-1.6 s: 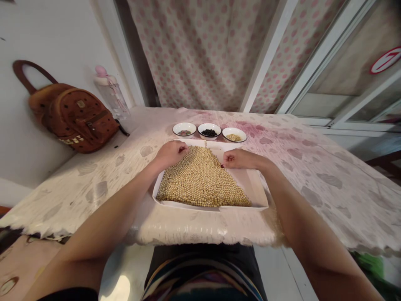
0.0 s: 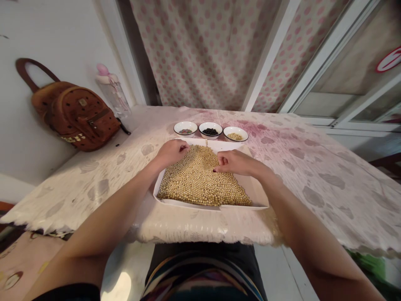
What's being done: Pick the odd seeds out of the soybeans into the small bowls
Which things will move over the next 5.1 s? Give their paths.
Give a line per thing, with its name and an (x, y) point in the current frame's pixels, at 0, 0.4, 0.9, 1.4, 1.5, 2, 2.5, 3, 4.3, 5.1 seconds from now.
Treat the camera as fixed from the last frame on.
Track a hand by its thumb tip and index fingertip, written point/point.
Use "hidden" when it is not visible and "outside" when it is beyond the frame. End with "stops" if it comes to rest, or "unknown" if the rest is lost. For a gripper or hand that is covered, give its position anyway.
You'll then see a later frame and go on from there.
right hand: (216, 170)/(225, 167) (218, 174)/(227, 170) (212, 170)/(222, 168) (213, 171)/(224, 169) (213, 171)/(224, 169) (214, 175)/(225, 170) (215, 170)/(226, 168) (238, 170)/(237, 169) (233, 153)/(231, 156) (238, 152)/(238, 153)

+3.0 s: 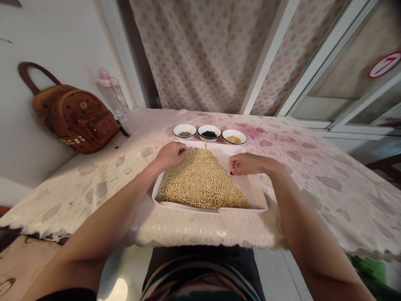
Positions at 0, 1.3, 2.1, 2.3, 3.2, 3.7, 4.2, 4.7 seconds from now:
right hand: (236, 173)/(236, 171) (231, 156)/(229, 158) (236, 155)/(236, 156) (237, 173)/(237, 171) (236, 169)/(234, 168) (238, 145)/(236, 145) (245, 138)/(245, 137) (226, 165)/(227, 165)

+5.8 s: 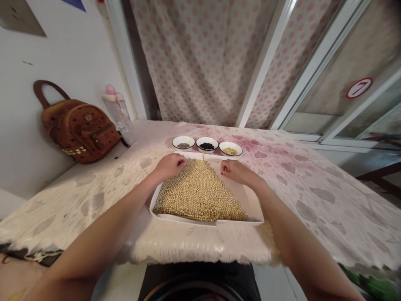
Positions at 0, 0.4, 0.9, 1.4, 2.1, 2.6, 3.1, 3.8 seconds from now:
right hand: (226, 172)/(224, 173) (238, 152)/(238, 151) (232, 159)/(231, 159) (227, 181)/(226, 180) (228, 175)/(226, 176) (239, 151)/(238, 149) (227, 165)/(227, 164) (224, 177)/(223, 177)

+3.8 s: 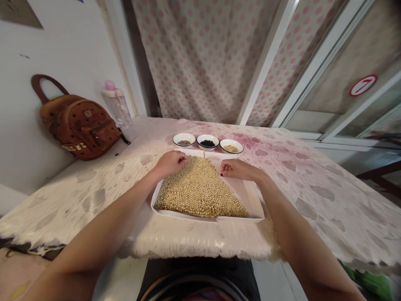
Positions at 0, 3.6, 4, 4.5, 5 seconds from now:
left hand: (185, 161)/(188, 163) (172, 151)/(176, 145) (170, 155)/(174, 150) (175, 150)/(180, 148) (177, 154)/(185, 153)
right hand: (224, 174)/(223, 174) (238, 149)/(238, 158) (237, 149)/(237, 158) (238, 150)/(238, 155) (221, 166)/(221, 168)

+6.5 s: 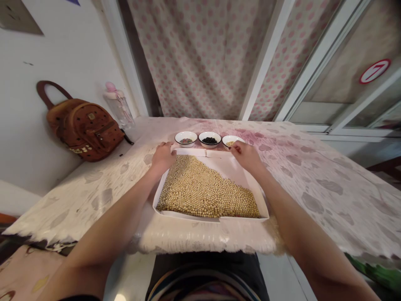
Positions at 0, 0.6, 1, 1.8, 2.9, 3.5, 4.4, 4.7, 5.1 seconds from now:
left hand: (174, 150)/(175, 144) (174, 150)/(179, 146) (177, 155)/(187, 154) (173, 150)/(183, 149) stops
right hand: (233, 150)/(232, 152) (238, 153)/(241, 158) (239, 155)/(240, 158) (243, 148)/(242, 150) (228, 172)/(229, 172) (226, 170)/(225, 170) (228, 168)/(226, 169) (239, 148)/(238, 147) (242, 144)/(244, 145)

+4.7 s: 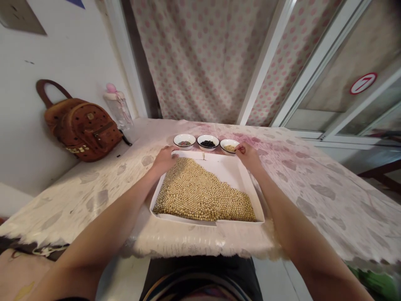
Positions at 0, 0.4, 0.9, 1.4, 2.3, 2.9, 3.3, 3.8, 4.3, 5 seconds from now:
right hand: (237, 152)/(236, 150) (240, 148)/(241, 149) (228, 183)/(230, 181) (227, 178)/(226, 177) (228, 168)/(225, 169) (239, 152)/(237, 151) (238, 152)/(236, 150) (236, 152)/(235, 152) (241, 151)/(239, 150) (233, 184)/(234, 182)

